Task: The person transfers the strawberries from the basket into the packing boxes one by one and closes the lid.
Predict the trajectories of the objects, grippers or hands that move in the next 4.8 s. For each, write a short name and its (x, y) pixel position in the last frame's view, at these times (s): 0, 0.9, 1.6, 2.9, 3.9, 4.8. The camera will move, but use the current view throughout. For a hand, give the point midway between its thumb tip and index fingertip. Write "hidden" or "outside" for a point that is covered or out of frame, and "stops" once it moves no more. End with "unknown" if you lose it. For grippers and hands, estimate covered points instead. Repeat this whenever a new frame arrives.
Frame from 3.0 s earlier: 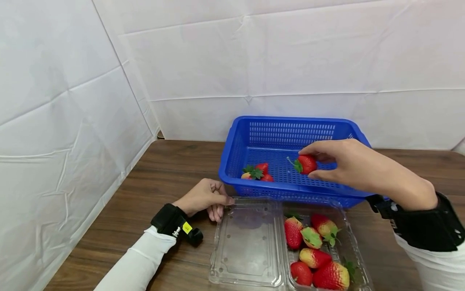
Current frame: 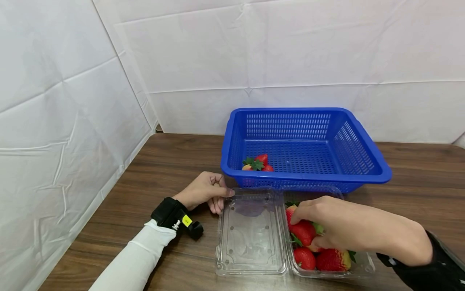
right hand: (299, 237) (296, 237) (295, 236) (291, 215) (290, 176) (274, 172)

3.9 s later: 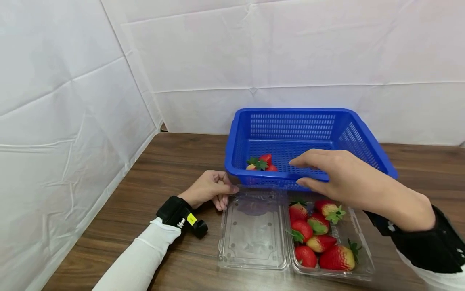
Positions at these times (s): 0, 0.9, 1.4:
right hand: (294, 176) (277, 172) (271, 168)

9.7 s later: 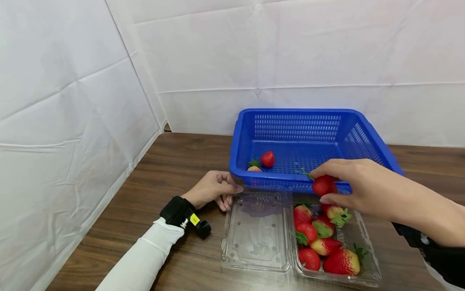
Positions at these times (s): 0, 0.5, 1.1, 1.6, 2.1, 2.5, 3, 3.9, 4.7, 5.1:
red strawberry with long stem: (324, 186) (325, 193) (323, 203) (317, 210) (316, 210) (316, 209) (316, 209) (318, 209) stops
right hand: (314, 189) (314, 198) (312, 208) (308, 211) (308, 213) (310, 213) (310, 211) (313, 208) (312, 202) (312, 200)

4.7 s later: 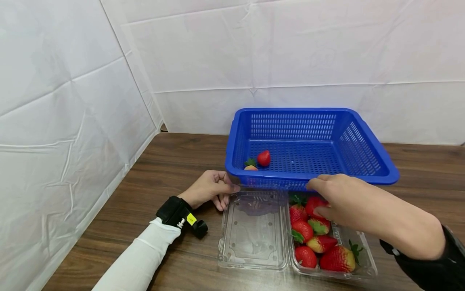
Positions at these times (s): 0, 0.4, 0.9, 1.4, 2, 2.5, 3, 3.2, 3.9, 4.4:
right hand: (308, 200) (308, 198) (307, 193) (308, 182) (305, 183) (301, 182) (295, 180) (293, 177) (285, 169) (281, 166)

